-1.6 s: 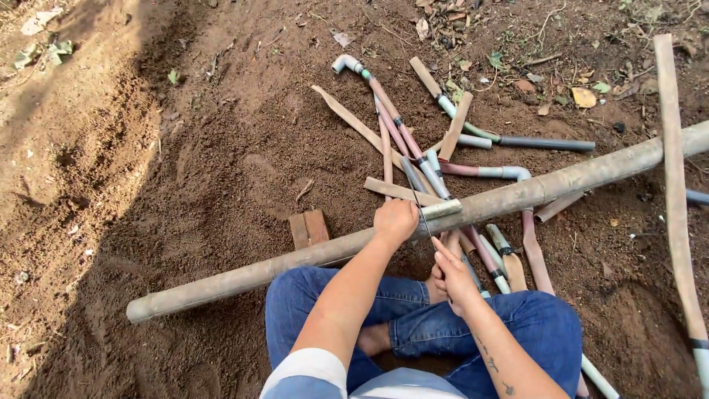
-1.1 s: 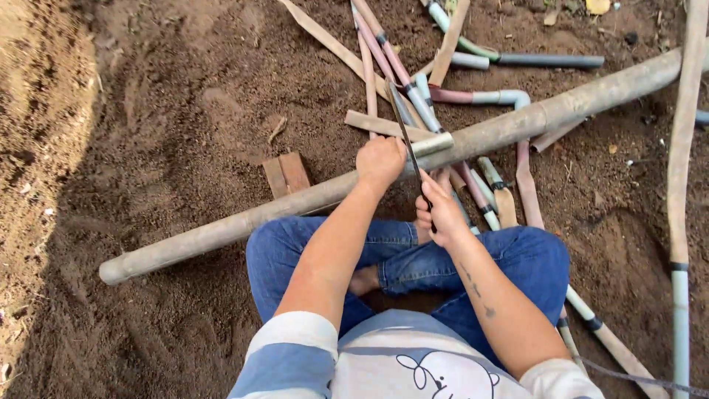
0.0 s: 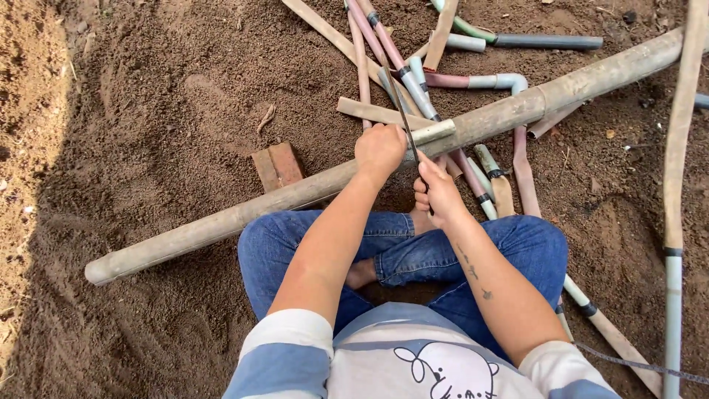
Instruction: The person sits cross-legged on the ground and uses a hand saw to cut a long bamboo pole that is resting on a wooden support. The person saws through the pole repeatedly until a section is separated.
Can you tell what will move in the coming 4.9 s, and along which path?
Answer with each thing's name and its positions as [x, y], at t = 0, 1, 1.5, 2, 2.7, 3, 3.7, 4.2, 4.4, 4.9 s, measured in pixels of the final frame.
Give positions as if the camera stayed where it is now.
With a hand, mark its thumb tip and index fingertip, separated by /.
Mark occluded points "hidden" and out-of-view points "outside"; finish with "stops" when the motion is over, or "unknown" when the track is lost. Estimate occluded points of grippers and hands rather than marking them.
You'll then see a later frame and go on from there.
thin-bladed hand saw: [412, 144] [406, 136] [403, 128] [404, 135] [413, 157] [412, 147] [411, 161] [399, 164] [405, 162] [404, 171]
short gray-green PVC pipe: [420, 135] [417, 136] [418, 136] [417, 139] [420, 142] [422, 142] [417, 148] [393, 129] [403, 138] [403, 145]
left hand: [397, 127]/[390, 141] [392, 126]/[386, 139] [393, 128]/[386, 140] [390, 135]/[384, 144] [390, 138]/[385, 142] [394, 140]/[390, 145] [385, 143]/[383, 149] [367, 128]/[361, 137] [381, 129]/[370, 140] [379, 141]/[371, 149]
right hand: [423, 164]/[420, 149] [417, 155]/[412, 140] [415, 154]/[412, 138] [417, 161]/[413, 147] [426, 186]/[420, 173] [424, 175]/[421, 158] [421, 193]/[420, 176] [407, 188]/[406, 174] [411, 182]/[404, 170] [412, 195]/[409, 180]

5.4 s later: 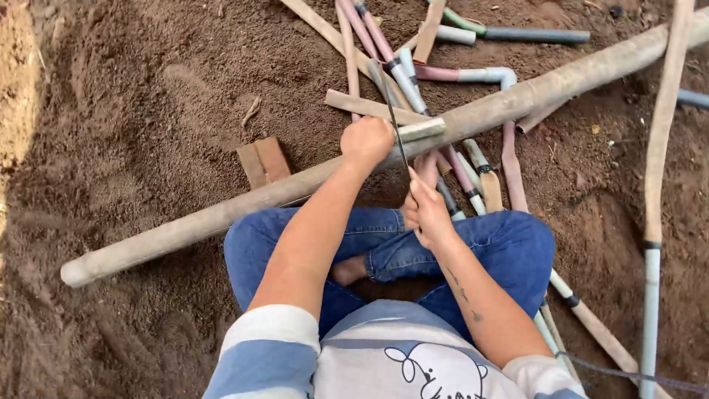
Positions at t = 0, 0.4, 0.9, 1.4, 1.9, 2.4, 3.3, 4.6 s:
thin-bladed hand saw: [402, 153] [401, 143] [396, 133] [401, 144] [409, 153] [412, 155] [408, 154] [404, 150]
right hand: [414, 182]/[408, 167] [410, 164]/[405, 151] [409, 161]/[404, 148] [414, 173]/[406, 155] [417, 182]/[413, 166] [416, 180]/[408, 173] [413, 182]/[404, 176] [412, 184]/[409, 165]

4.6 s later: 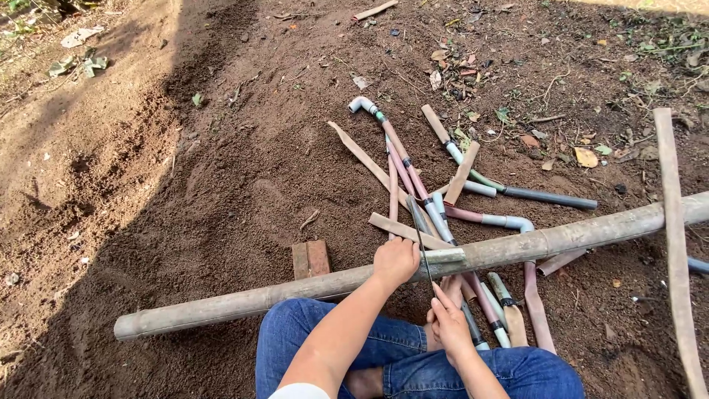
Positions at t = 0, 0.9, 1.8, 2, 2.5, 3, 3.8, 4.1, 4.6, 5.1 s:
thin-bladed hand saw: [428, 270] [433, 268] [431, 268] [431, 269] [434, 276] [432, 286] [435, 282] [433, 286] stops
right hand: [434, 302]/[432, 285] [436, 295]/[435, 277] [439, 301]/[436, 283] [441, 300]/[436, 283] [442, 305]/[439, 288] [438, 323]/[436, 304] [445, 322]/[445, 304] stops

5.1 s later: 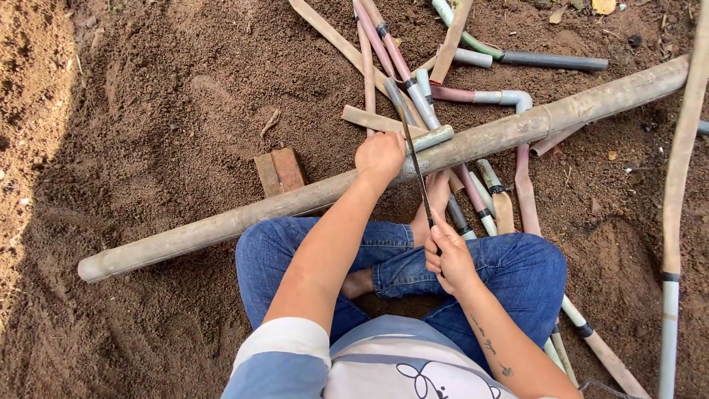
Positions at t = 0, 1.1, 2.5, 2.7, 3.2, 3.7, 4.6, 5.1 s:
thin-bladed hand saw: [423, 191] [413, 166] [412, 162] [407, 148] [415, 157] [412, 148] stops
right hand: [436, 227]/[431, 208] [423, 201]/[423, 181] [422, 197]/[420, 179] [417, 176]/[417, 159] [424, 183]/[420, 166] stops

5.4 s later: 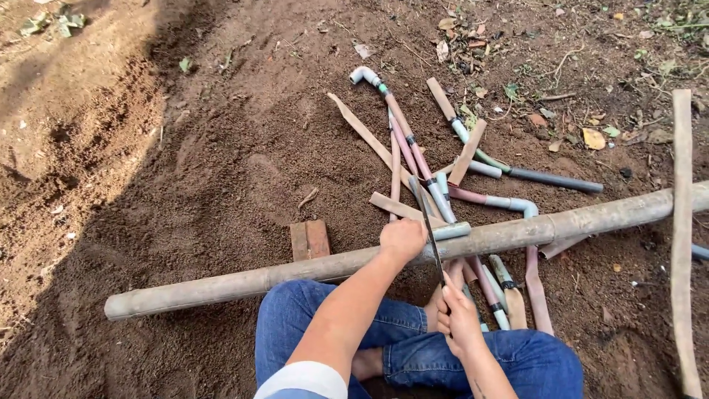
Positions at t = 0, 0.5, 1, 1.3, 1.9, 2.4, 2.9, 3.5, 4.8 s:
thin-bladed hand saw: [436, 257] [439, 261] [436, 260] [432, 245] [436, 257] [434, 248] [435, 250] [436, 258] [453, 229]
right hand: [447, 289]/[442, 272] [447, 290]/[444, 273] [445, 293]/[442, 276] [438, 270]/[437, 254] [444, 289]/[441, 272] [443, 278]/[440, 261] [441, 279]/[442, 263] [443, 289]/[442, 274] [453, 271]/[461, 251]

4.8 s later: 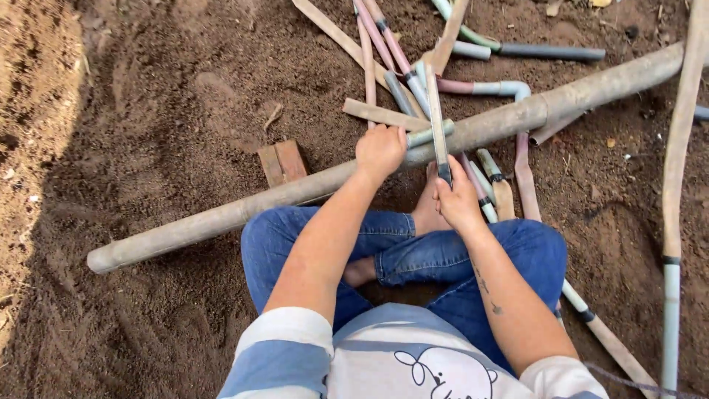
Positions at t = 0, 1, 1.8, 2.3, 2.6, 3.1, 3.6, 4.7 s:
thin-bladed hand saw: [439, 135] [408, 130] [414, 140] [415, 141] [424, 155] [424, 155] [416, 147] [419, 154]
left hand: [401, 129]/[391, 140] [402, 130]/[392, 137] [402, 131]/[392, 142] [402, 128]/[394, 136] [406, 133]/[397, 147] [407, 141]/[400, 150] stops
right hand: [440, 181]/[448, 159] [418, 177]/[418, 141] [426, 192]/[425, 158] [430, 197]/[427, 159] [438, 206]/[436, 170] [438, 208]/[435, 172] [431, 199]/[427, 162] [432, 204]/[428, 161]

